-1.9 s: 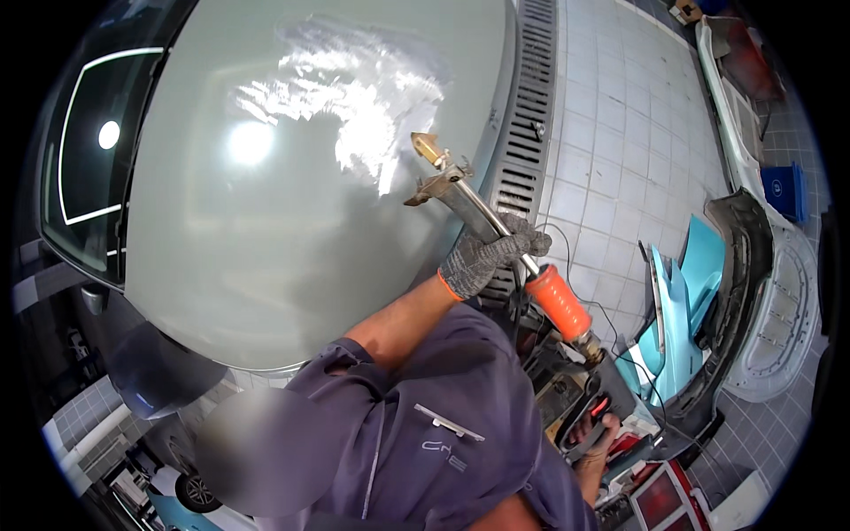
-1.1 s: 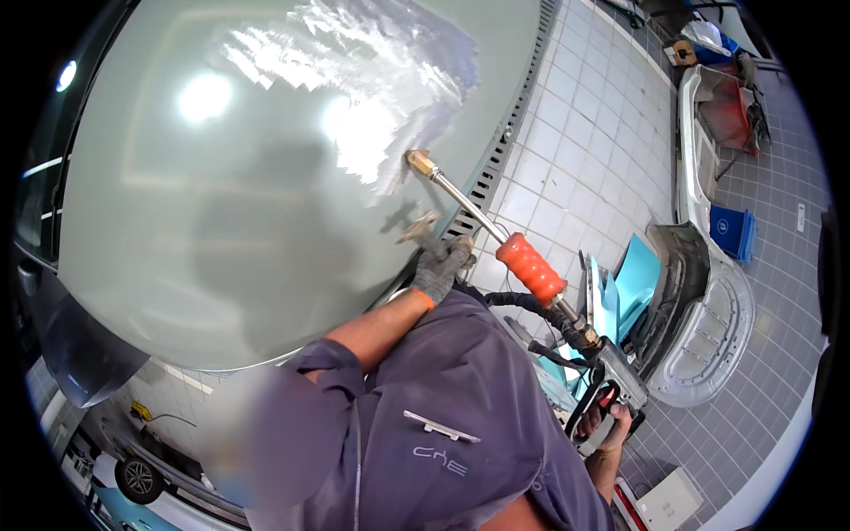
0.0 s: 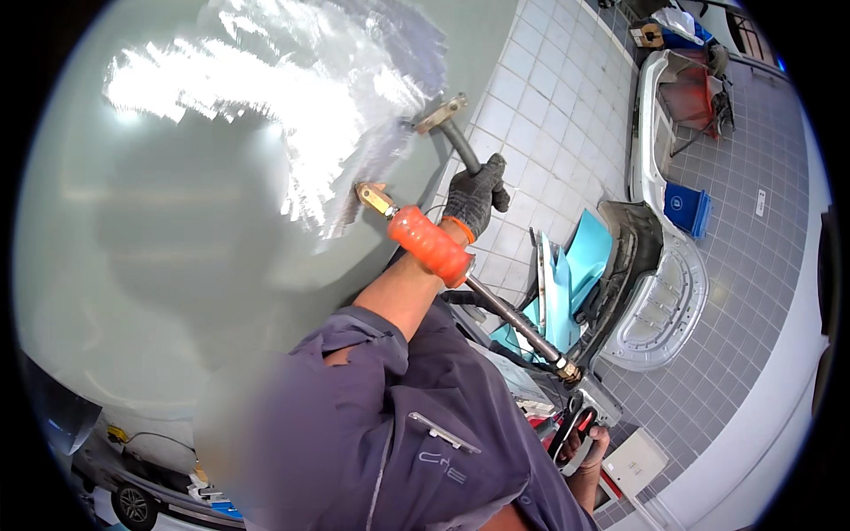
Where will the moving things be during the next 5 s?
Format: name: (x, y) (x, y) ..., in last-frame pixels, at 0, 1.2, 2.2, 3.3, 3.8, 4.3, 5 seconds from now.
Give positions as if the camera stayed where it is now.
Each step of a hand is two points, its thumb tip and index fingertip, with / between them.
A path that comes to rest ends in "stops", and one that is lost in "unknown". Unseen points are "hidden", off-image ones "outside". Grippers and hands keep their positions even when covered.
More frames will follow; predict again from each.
dent puller gun with orange slide hammer: (502, 308) (509, 310) (498, 305) (509, 333) (501, 364) (529, 332) (517, 321)
left hand: (500, 157)/(497, 185) (467, 164)/(472, 167) (425, 208)/(438, 221) (454, 257)/(469, 249) (464, 289)/(464, 310) (502, 229)/(500, 252) (457, 212)/(458, 244)
right hand: (595, 430)/(576, 421) (596, 430)/(577, 421) (585, 429)/(567, 418) (576, 435)/(557, 424) (544, 449)/(538, 424) (540, 447)/(546, 423) (553, 458)/(554, 431)

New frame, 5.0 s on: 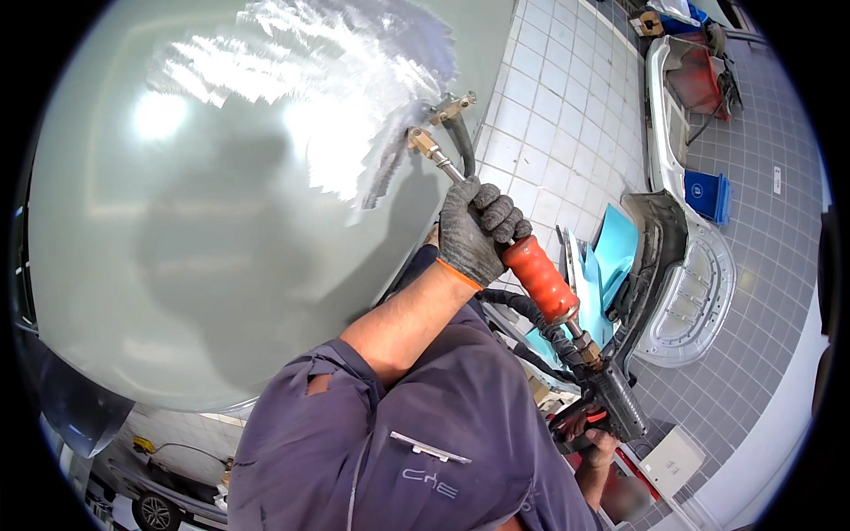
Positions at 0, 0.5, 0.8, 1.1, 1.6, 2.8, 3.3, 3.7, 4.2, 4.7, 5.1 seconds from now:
dent puller gun with orange slide hammer: (543, 281) (559, 296) (540, 289) (541, 310) (541, 303) (538, 317) (559, 311) (550, 313) (548, 310) (543, 308) (540, 314)
left hand: (475, 176)/(478, 206) (532, 218)/(543, 240) (465, 171)/(485, 208) (468, 191)/(485, 230) (474, 194)/(492, 220) (476, 198)/(474, 241) (500, 197)/(494, 239) (487, 200)/(481, 244) (534, 242)/(533, 253) (474, 195)/(490, 227) (484, 213)/(481, 247)
right hand: (591, 434)/(590, 406) (594, 431)/(592, 404) (579, 434)/(578, 408) (571, 440)/(572, 414) (578, 432)/(577, 407) (567, 435)/(571, 404) (598, 433)/(589, 409) (594, 435)/(587, 412) (590, 431)/(586, 406) (590, 424)/(579, 405) (585, 430)/(583, 406)

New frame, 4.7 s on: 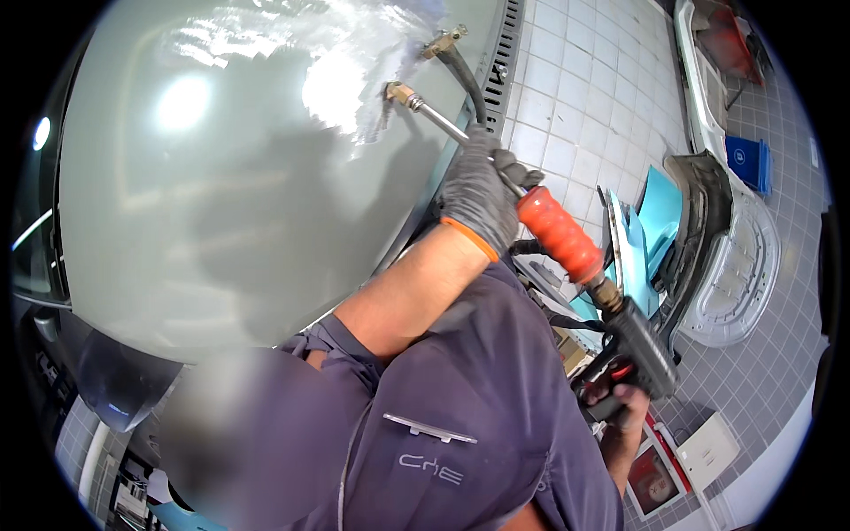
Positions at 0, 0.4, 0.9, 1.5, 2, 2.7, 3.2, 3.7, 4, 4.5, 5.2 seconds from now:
dent puller gun with orange slide hammer: (560, 238) (556, 244) (558, 257) (563, 260) (538, 269) (586, 243) (578, 223) (566, 207) (570, 224) (555, 225) (582, 227)
left hand: (470, 117)/(492, 149) (478, 130)/(479, 165) (480, 147)/(477, 181) (524, 181)/(532, 191) (449, 149)/(459, 191) (514, 126)/(521, 149) (499, 100)/(505, 121) (517, 107)/(531, 123) (520, 108)/(533, 122) (482, 96)/(494, 134) (502, 108)/(514, 136)

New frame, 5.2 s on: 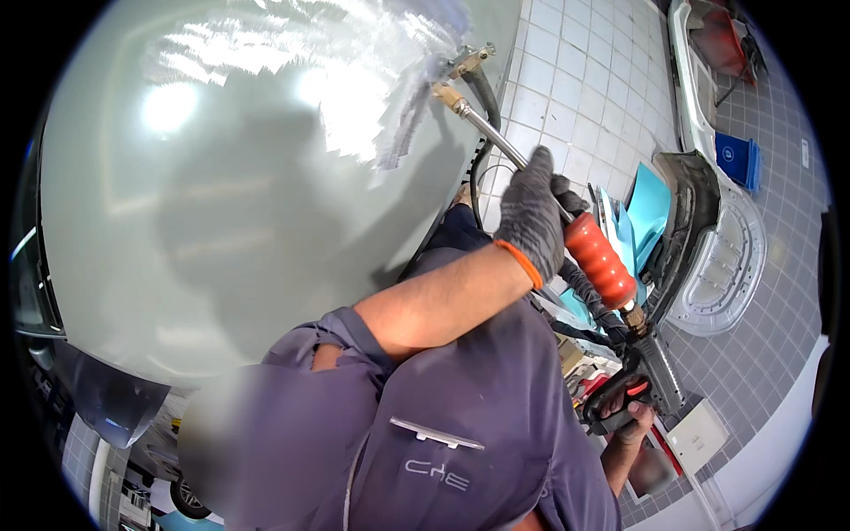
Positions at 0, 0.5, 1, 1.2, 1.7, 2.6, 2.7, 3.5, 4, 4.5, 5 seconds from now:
dent puller gun with orange slide hammer: (600, 263) (587, 273) (584, 267) (568, 255) (556, 252) (574, 270) (572, 269) (566, 268) (548, 275) (534, 294) (629, 426)
left hand: (536, 144)/(546, 173) (516, 149)/(522, 185) (569, 193)/(570, 202) (483, 142)/(512, 179) (493, 144)/(512, 183) (504, 168)/(515, 210) (499, 167)/(510, 209) (537, 192)/(540, 207) (487, 172)/(505, 211) (504, 194)/(504, 218) (665, 315)/(648, 333)
right hand: (633, 406)/(627, 381) (628, 413)/(623, 388) (627, 410)/(621, 382) (617, 412)/(613, 385) (610, 385)/(594, 369) (617, 414)/(616, 388) (617, 412)/(618, 387) (614, 409)/(608, 387) (600, 402)/(584, 385) (568, 420)/(565, 391) (537, 463)/(540, 442)

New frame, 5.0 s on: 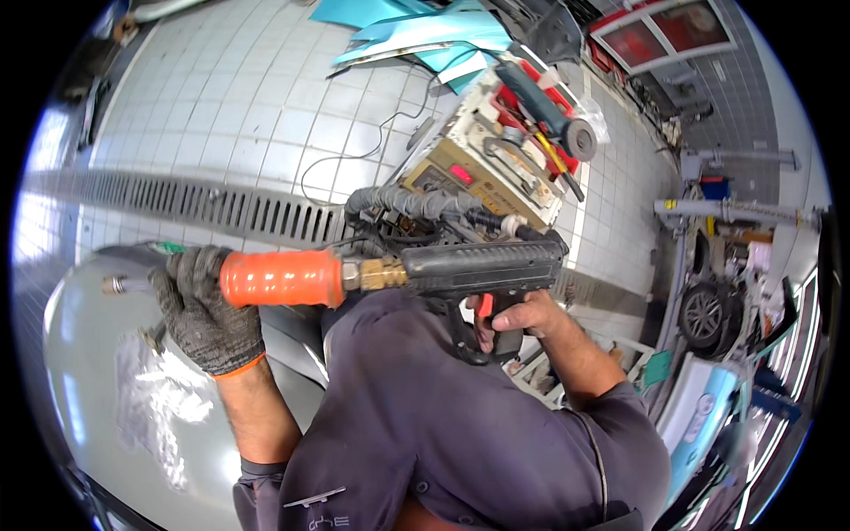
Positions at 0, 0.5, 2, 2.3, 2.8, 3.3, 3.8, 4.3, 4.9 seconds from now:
dent puller gun with orange slide hammer: (305, 277) (520, 167) (521, 160) stops
left hand: (163, 273)/(184, 290) (480, 105)/(485, 114) (271, 456)/(258, 468) (268, 467)/(259, 475) (266, 464)/(257, 474) (264, 465)/(257, 475) (268, 464)/(261, 474) (231, 395)/(203, 394) (220, 354)/(188, 357)
right hand: (498, 324)/(473, 303) (579, 233)/(565, 236) (254, 389)/(215, 372) (219, 405)/(179, 395) (205, 400)/(167, 383) (211, 406)/(172, 383) (237, 392)/(199, 362) (234, 392)/(234, 378) (548, 169)/(553, 171)

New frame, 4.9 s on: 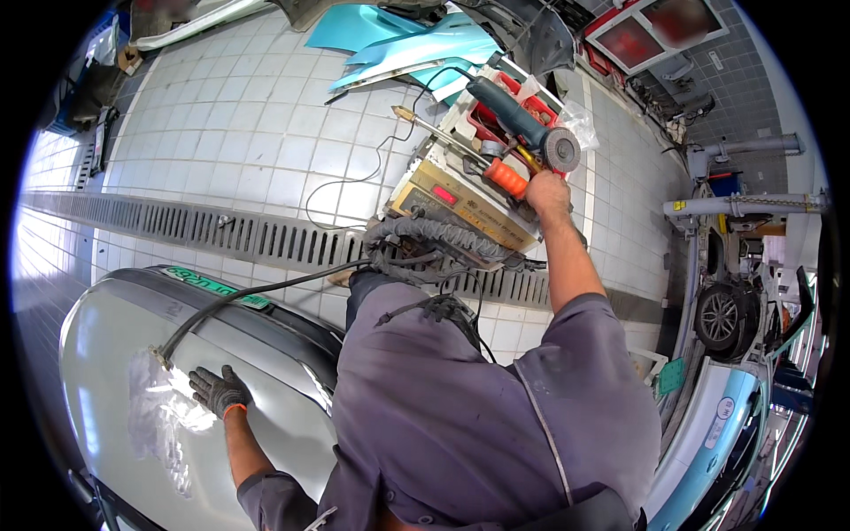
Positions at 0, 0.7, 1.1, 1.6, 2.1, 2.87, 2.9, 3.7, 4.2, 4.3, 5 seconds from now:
hammer with yellow handle: (530, 161) (526, 139) (306, 234) (191, 367) (192, 364) (194, 375) (192, 373) (214, 388) (179, 365) (181, 368) (174, 365)
left hand: (226, 368)/(196, 370) (262, 383)/(229, 382) (225, 372)/(197, 378) (203, 407)/(184, 415) (205, 406)/(182, 411) (202, 409)/(193, 411) (202, 409)/(193, 412) (197, 408)/(185, 413) stops
right hand: (537, 180)/(543, 181) (529, 151)/(532, 153) (319, 235)/(333, 244) (202, 365)/(217, 354) (204, 361)/(213, 348) (202, 370)/(211, 355) (204, 370)/(213, 355) (228, 385)/(230, 370) (192, 366)/(207, 356) (190, 365)/(206, 354) (186, 364)/(198, 350)

